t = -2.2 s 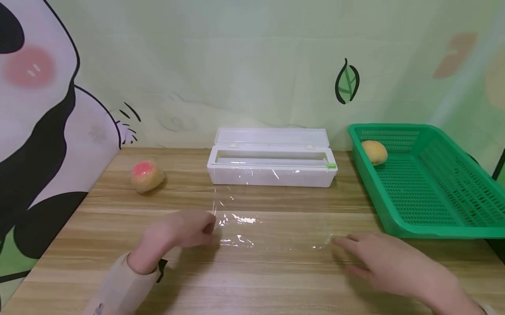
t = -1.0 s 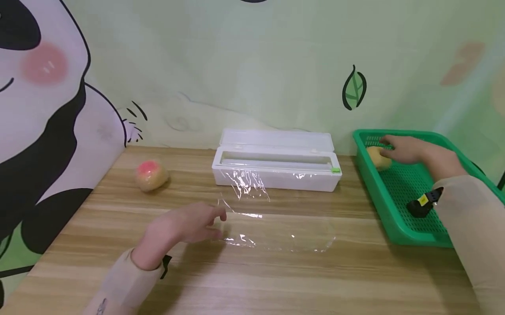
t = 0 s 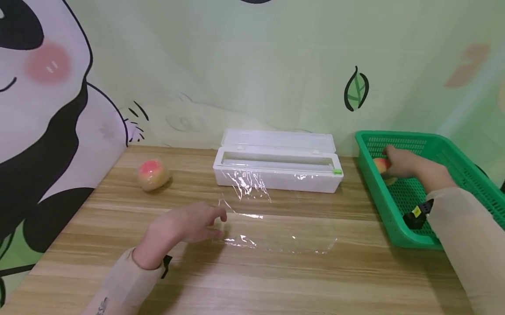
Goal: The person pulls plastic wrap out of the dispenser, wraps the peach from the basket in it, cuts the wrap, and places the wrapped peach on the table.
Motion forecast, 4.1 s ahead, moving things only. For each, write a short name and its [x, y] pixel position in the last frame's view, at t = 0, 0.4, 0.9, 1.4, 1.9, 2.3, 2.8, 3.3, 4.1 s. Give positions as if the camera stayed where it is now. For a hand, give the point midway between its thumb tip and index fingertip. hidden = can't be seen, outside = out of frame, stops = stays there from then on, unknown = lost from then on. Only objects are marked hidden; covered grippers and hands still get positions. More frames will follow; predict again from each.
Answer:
yellow and pink peach: [384, 168] [386, 162] [386, 150] [364, 141] [317, 173] [290, 201] [272, 219] [273, 220] [277, 216]
clear plastic wrap sheet: [279, 217] [279, 217] [279, 217] [279, 217] [279, 217] [279, 217] [279, 217] [279, 217] [277, 196]
left hand: [223, 223] [224, 224] [227, 223] [234, 222] [244, 220] [246, 223] [247, 230] [247, 234] [245, 235]
right hand: [368, 164] [370, 161] [376, 147] [355, 142] [311, 171] [285, 196] [267, 212] [265, 214] [294, 237]

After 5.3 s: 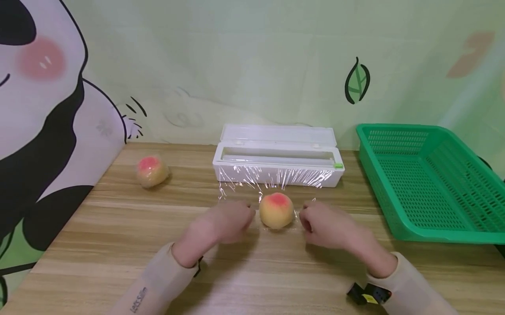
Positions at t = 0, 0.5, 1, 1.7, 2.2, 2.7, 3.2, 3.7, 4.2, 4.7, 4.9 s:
yellow and pink peach: [277, 211] [272, 200] [269, 191] [269, 190] [270, 189] [271, 189] [271, 189] [273, 189] [274, 188] [272, 185] [272, 184]
clear plastic wrap sheet: [278, 190] [277, 192] [277, 187] [279, 187] [282, 186] [284, 186] [285, 186] [284, 180] [280, 177] stops
left hand: [242, 221] [240, 204] [243, 193] [254, 192] [265, 189] [263, 189] [263, 187] [268, 187] [268, 180] [268, 175] [269, 174]
right hand: [301, 226] [300, 209] [297, 198] [296, 191] [294, 190] [293, 190] [292, 196] [276, 204] [277, 193] [274, 184] [274, 183]

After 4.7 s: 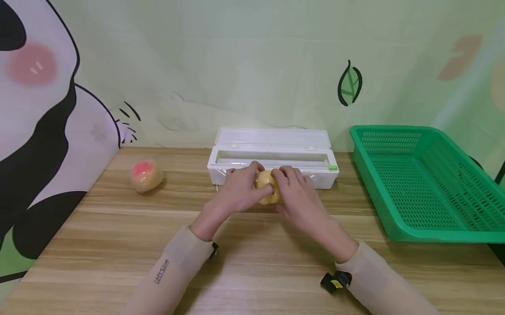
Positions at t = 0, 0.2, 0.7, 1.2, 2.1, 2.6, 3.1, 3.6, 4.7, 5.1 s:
yellow and pink peach: [267, 187] [268, 187] [269, 183] [267, 181] [268, 174] [270, 168] [269, 163] stops
clear plastic wrap sheet: [272, 179] [272, 180] [260, 179] [251, 175] [270, 171] [271, 167] [287, 164] [286, 164] [286, 159] [287, 158]
left hand: [263, 178] [264, 176] [250, 175] [232, 167] [262, 179] [263, 172] [265, 169] [265, 165] stops
right hand: [270, 187] [269, 186] [271, 182] [268, 179] [269, 172] [270, 162] [308, 170] [310, 166] [302, 165] [304, 169]

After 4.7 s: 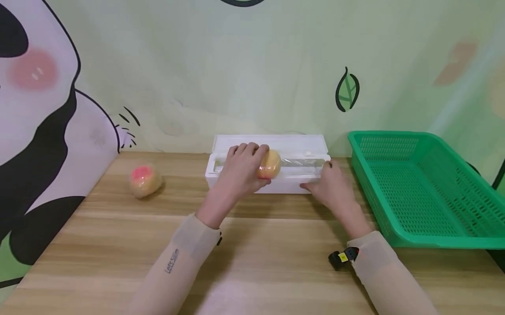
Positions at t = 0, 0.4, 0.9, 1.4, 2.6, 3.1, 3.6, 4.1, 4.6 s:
yellow and pink peach: [267, 164] [266, 164] [268, 167] [268, 173] [266, 187] [265, 200] [264, 220] [265, 235] [264, 241]
clear plastic wrap sheet: [285, 164] [285, 162] [287, 167] [287, 170] [288, 181] [287, 190] [280, 199] [271, 206] [267, 207]
left hand: [265, 166] [265, 167] [266, 170] [266, 174] [265, 188] [264, 201] [263, 217] [263, 232] [264, 237]
right hand: [300, 169] [303, 173] [301, 172] [303, 174] [312, 177] [316, 173] [304, 175] stops

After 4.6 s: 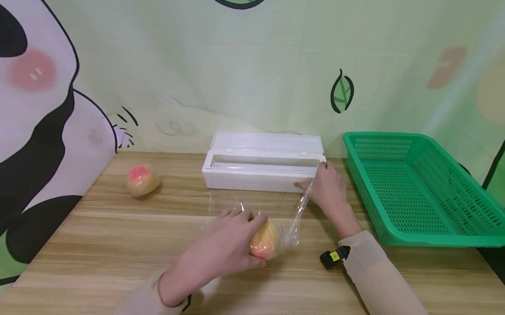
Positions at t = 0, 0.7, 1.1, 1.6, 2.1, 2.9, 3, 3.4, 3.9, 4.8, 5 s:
yellow and pink peach: [261, 240] [262, 238] [263, 237] [264, 239] [265, 234] [262, 221] [262, 220] [261, 217] [261, 212] [264, 205] [265, 202]
clear plastic wrap sheet: [264, 207] [264, 205] [266, 206] [269, 209] [270, 207] [265, 198] [265, 197] [263, 196] [257, 195] [263, 189] [265, 185]
left hand: [262, 236] [261, 233] [261, 232] [263, 235] [264, 228] [253, 217] [251, 215] [236, 210] [224, 204] [251, 202] [256, 203]
right hand: [302, 176] [302, 194] [288, 234] [303, 237] [279, 228] [262, 219] [262, 218] [262, 215] [263, 209] [263, 201] [262, 195]

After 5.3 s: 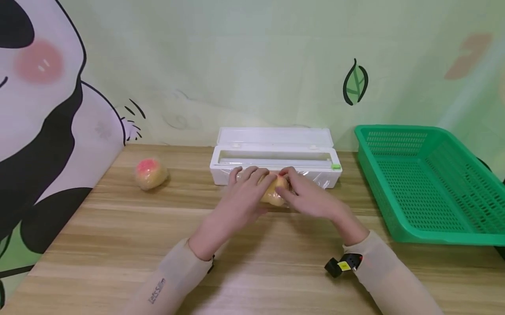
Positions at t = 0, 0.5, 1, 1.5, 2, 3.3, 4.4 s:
yellow and pink peach: [275, 191] [274, 185] [277, 179] [278, 174] [278, 169] [277, 160] [276, 160]
clear plastic wrap sheet: [275, 181] [277, 179] [278, 177] [281, 173] [289, 169] [294, 162] [294, 161]
left hand: [267, 192] [268, 183] [270, 179] [273, 178] [271, 170] [274, 159] [272, 161]
right hand: [271, 181] [271, 181] [275, 179] [277, 170] [293, 166] [313, 166] [308, 167]

